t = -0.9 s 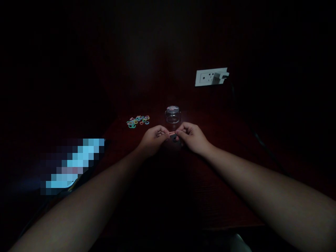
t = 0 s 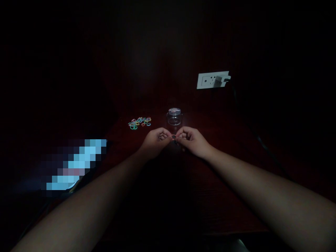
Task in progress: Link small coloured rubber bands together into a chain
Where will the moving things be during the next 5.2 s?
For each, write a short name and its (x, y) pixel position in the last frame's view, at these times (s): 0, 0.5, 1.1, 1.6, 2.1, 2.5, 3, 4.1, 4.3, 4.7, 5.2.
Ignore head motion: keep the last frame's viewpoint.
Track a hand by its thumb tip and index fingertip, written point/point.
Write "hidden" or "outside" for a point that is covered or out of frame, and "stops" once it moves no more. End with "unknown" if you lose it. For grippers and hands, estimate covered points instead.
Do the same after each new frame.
left hand: (174, 138)/(172, 138) (173, 139)/(172, 139) (175, 139)/(172, 139) (174, 139)/(172, 139) (175, 139)/(172, 139) (168, 133)/(166, 133) (172, 135)/(170, 134) (174, 137)/(176, 138) (174, 137)/(175, 139) (174, 139)/(175, 141) (174, 139)/(174, 138)
right hand: (175, 139)/(177, 139) (175, 138)/(178, 139) (176, 137)/(179, 135) (175, 139)/(178, 138) (177, 136)/(180, 136) (180, 132)/(184, 133) (178, 134)/(180, 134) (176, 135)/(181, 136) (177, 136)/(179, 137) (176, 138)/(178, 138) (175, 139)/(177, 140)

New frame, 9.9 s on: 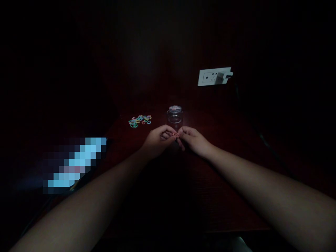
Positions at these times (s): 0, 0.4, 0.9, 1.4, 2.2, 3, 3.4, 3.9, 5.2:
left hand: (177, 137)/(177, 135) (177, 136)/(176, 135) (177, 136)/(176, 136) (175, 134)/(174, 135) (175, 134)/(173, 132) (172, 132)/(173, 134) stops

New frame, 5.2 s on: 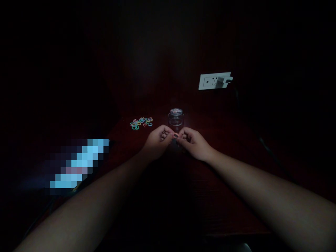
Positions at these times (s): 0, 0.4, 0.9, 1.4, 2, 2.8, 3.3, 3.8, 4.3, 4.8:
orange-pink rubber band: (176, 135) (175, 136) (172, 131) (178, 134) (179, 136) (194, 138) (202, 139) hidden hidden hidden
left hand: (175, 135)/(174, 135) (173, 133)/(174, 135) (172, 131)/(171, 132) (176, 136)/(176, 136) (178, 139)/(177, 138) (177, 139)/(175, 138) (165, 130)/(166, 128) unknown
right hand: (177, 141)/(179, 140) (176, 141)/(179, 141) (176, 142)/(178, 142) (181, 137)/(184, 137) (182, 136)/(182, 138) (207, 141)/(205, 142) (208, 123)/(206, 125) (202, 136)/(199, 136) (205, 134)/(201, 134) (201, 135)/(197, 137)

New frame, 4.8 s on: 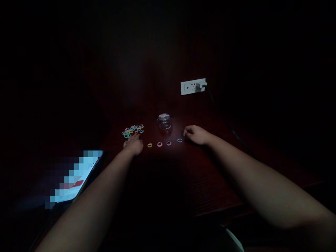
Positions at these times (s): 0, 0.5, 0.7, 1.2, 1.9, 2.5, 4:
green rubber band: (128, 135) hidden hidden hidden (167, 141) (167, 144) (168, 143)
left hand: (142, 140)/(140, 135) (143, 139)/(134, 136) (143, 138)/(133, 136) (142, 133)/(136, 126) (165, 142)/(165, 140) (168, 145)/(166, 144) (168, 144)/(166, 144)
right hand: (188, 135)/(185, 137) (187, 131)/(184, 133) (185, 132)/(183, 134) (185, 132)/(183, 133) (172, 144)/(170, 142) (171, 145)/(171, 146) (171, 147)/(170, 146)

